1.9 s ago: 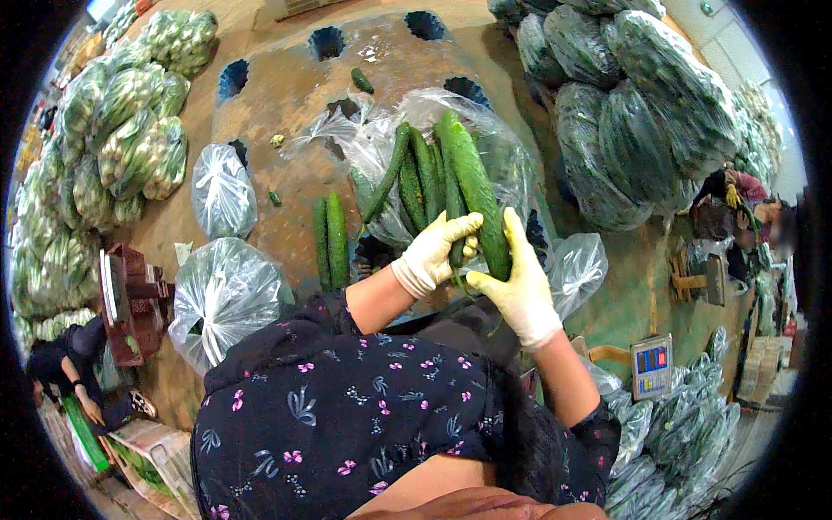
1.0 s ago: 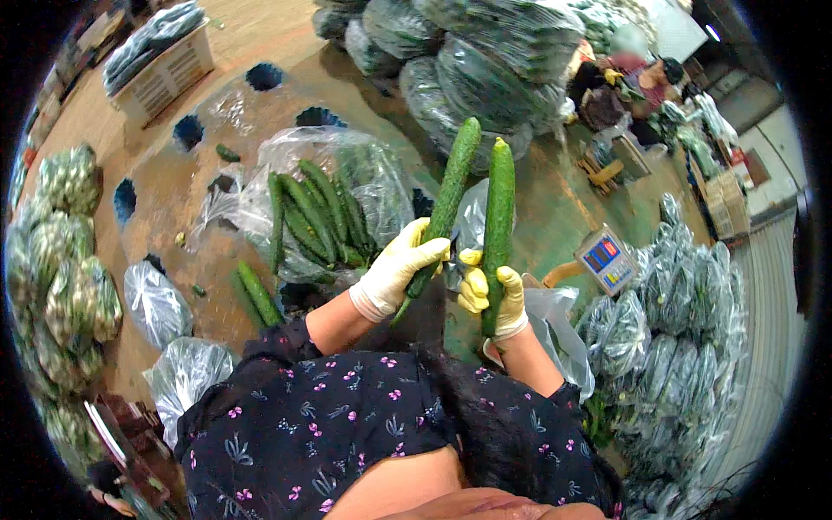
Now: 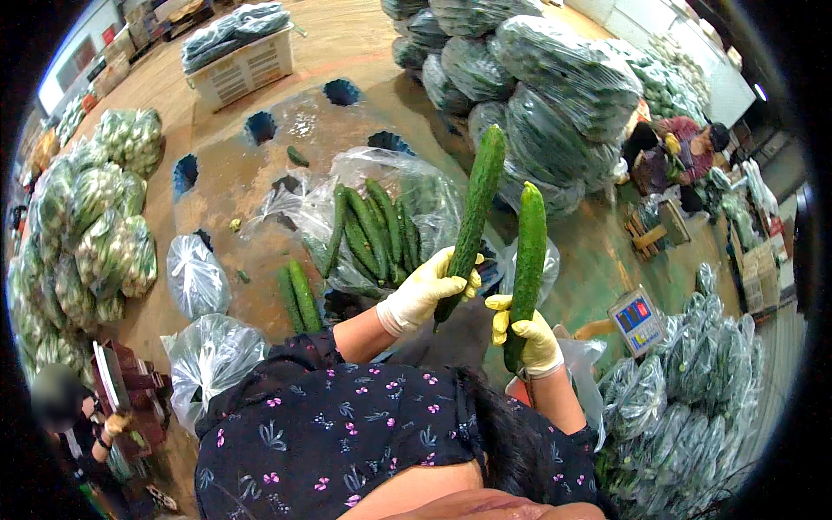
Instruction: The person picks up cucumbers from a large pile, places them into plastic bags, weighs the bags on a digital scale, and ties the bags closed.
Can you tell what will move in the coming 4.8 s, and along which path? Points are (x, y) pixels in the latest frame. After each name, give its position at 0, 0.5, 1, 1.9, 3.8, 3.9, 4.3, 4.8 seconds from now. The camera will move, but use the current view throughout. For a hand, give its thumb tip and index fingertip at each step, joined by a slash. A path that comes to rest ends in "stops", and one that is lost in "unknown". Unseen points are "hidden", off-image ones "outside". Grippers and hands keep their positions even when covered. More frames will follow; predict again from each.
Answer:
light green cucumber with yellow tip: (528, 270) (475, 264) (385, 222) stops
long dark green cucumber: (474, 218) (384, 230) (337, 226) (447, 249) (548, 280) (548, 279) (534, 271) (511, 243)
bumpy dark green cucumber: hidden hidden hidden hidden (408, 208) (405, 207) (385, 242) (414, 230)
left hand: (469, 284)/(478, 258) (395, 272)/(397, 249) (350, 243)/(362, 234) (430, 228)/(435, 205) (422, 223)/(401, 218) (417, 222)/(401, 221) (382, 263)/(390, 260) (435, 276)/(445, 262)
right hand: (521, 328)/(493, 304) (472, 279)/(445, 274) (417, 252)/(424, 233) (489, 314)/(491, 281) (555, 321)/(548, 314) (554, 320)/(547, 314) (553, 316)/(535, 309) (492, 305)/(492, 280)

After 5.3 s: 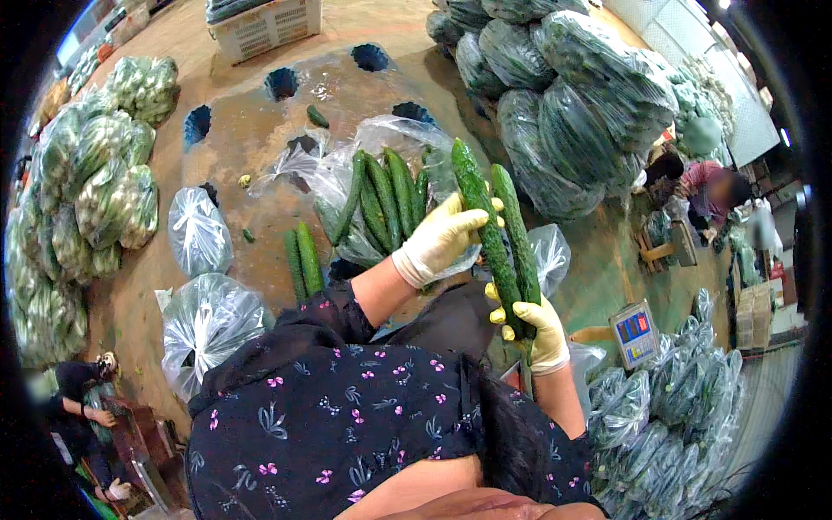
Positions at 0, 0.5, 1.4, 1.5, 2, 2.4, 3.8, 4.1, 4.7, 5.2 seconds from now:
long dark green cucumber: (519, 247) (545, 271) (590, 370) (590, 393) (563, 440) (551, 406) hidden hidden hidden hidden
bumpy dark green cucumber: (486, 234) (514, 265) (580, 365) (578, 382) (568, 427) (560, 395) hidden hidden hidden hidden
small open clear plastic bag: (578, 373) (578, 373) (578, 373) (578, 373) (588, 409) (597, 409) (563, 369) stops
left hand: (485, 214)/(493, 193) (507, 202)/(521, 200) (613, 305)/(618, 310) (612, 303)/(612, 309) (584, 359)/(578, 350) (588, 368)/(590, 366) (406, 205)/(405, 203) (420, 231)/(415, 225) (477, 219)/(480, 206) (449, 232)/(451, 232)
right hand: (518, 304)/(506, 279) (532, 343)/(527, 311) (559, 431)/(565, 400) (568, 449)/(572, 418) (572, 450)/(563, 433) (562, 380)/(551, 375) (574, 391)/(570, 381) (576, 380)/(572, 368) (569, 366)/(564, 355) (561, 362)/(557, 351)

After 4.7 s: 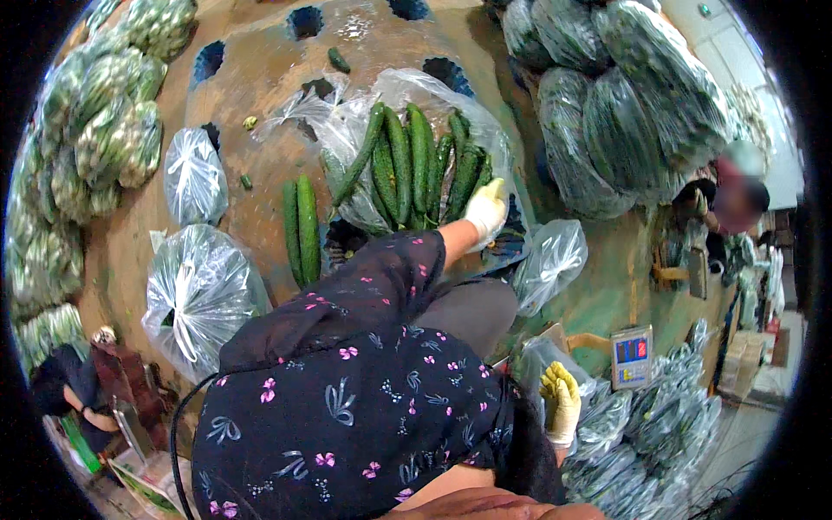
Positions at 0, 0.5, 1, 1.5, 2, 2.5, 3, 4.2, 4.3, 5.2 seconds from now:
slightly curved ridged cucumber: hidden hidden hidden (450, 192) (449, 188) (419, 162) (375, 167) (374, 122) (398, 107) (576, 328)
left hand: (495, 198)/(502, 183) (463, 206)/(465, 206) (422, 225)/(419, 218) (423, 227)/(425, 218) (426, 231)/(430, 226) (404, 162)/(413, 148) (303, 172)/(303, 152) (301, 133)/(296, 126) (323, 140)/(316, 128) (586, 349)/(581, 321)
right hand: (562, 380)/(560, 365) (555, 374)/(553, 359) (553, 381)/(550, 367) (548, 387)/(546, 373) (548, 388)/(547, 373) (544, 377)/(542, 361) (543, 370)/(541, 352) (555, 364)/(551, 345) (555, 351)/(549, 331) (538, 370)/(549, 350)

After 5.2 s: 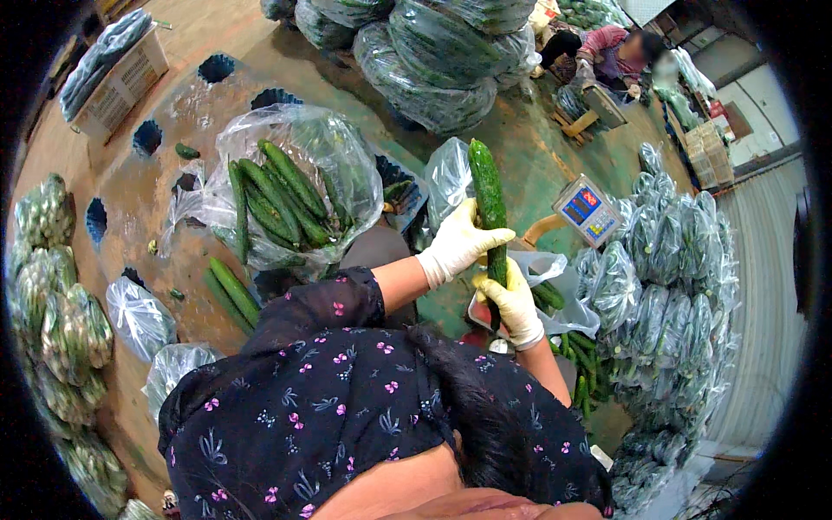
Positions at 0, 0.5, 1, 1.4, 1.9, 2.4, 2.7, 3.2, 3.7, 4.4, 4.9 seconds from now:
slightly curved ridged cucumber: (493, 224) (493, 234) (496, 232) (495, 235) (480, 241) (484, 243) (486, 235) (494, 238) (431, 189) hidden hidden
left hand: (511, 234)/(494, 215) (509, 231)/(493, 223) (468, 189)/(487, 212) (497, 236)/(497, 191) (487, 206)/(487, 205) (349, 121)/(336, 101) (454, 199)/(423, 157) (482, 222)/(490, 214) (413, 167)/(419, 167) (282, 201)/(269, 177) (347, 187)/(340, 167)
right hand: (485, 281)/(485, 258) (483, 289)/(482, 280) (489, 286)/(487, 277) (487, 290)/(486, 281) (475, 295)/(476, 284) (490, 304)/(488, 293) (488, 294)/(487, 284) (490, 296)/(489, 286) (484, 278)/(475, 258) (484, 266)/(473, 255) (454, 228)/(447, 217)

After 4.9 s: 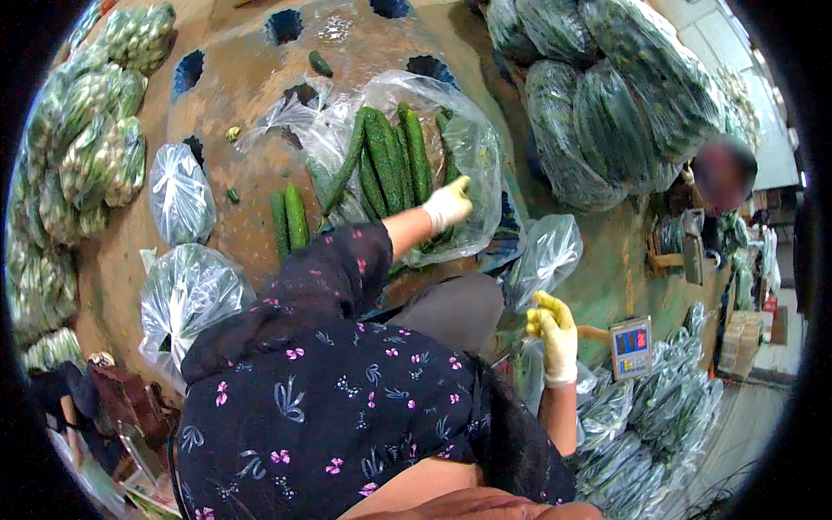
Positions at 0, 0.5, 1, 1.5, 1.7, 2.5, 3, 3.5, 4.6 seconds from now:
thick dark green cucumber: hidden hidden hidden hidden hidden hidden hidden (451, 153) (442, 178)
large clear plastic bag of cucumbers: (413, 166) (417, 161) (426, 166) (424, 165) (424, 164) (427, 160) (437, 167) stops
left hand: (464, 203)/(468, 178) (500, 213)/(505, 187) (471, 204)/(468, 198) (482, 224)/(460, 191) (490, 220)/(481, 186) (494, 227)/(513, 209) (436, 200)/(438, 193) (461, 206)/(456, 200) (447, 190)/(436, 187)
right hand: (541, 311)/(540, 295) (493, 198)/(496, 194) (524, 191)/(521, 177) (527, 193)/(523, 178) (530, 193)/(526, 178) (546, 194)/(539, 178) (554, 190)/(547, 175) stops

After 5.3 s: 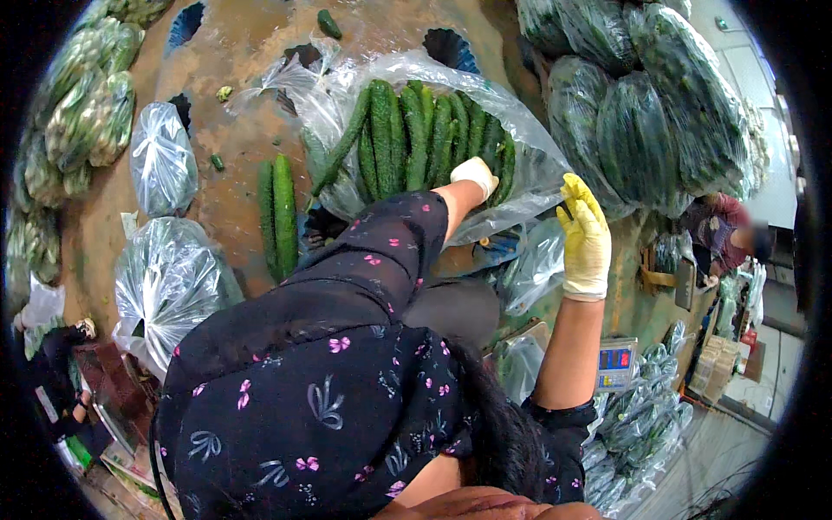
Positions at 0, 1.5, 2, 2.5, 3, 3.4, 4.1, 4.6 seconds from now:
thick bright green cucumber: hidden (476, 140) (476, 140) (479, 147) (441, 166) (417, 175) (467, 197) (466, 209)
left hand: (496, 179)/(478, 175) (479, 183)/(473, 180) (479, 184)/(474, 184) (491, 178)/(475, 174) (419, 203)/(440, 215) (372, 229)/(404, 246) (405, 267)/(395, 248) (402, 270)/(397, 249)
right hand: (580, 201)/(575, 178) (572, 156)/(569, 145) (576, 166)/(573, 153) (574, 167)/(572, 153) (574, 166)/(568, 156) (577, 169)/(573, 161) (435, 212)/(444, 186) (456, 188)/(443, 187)

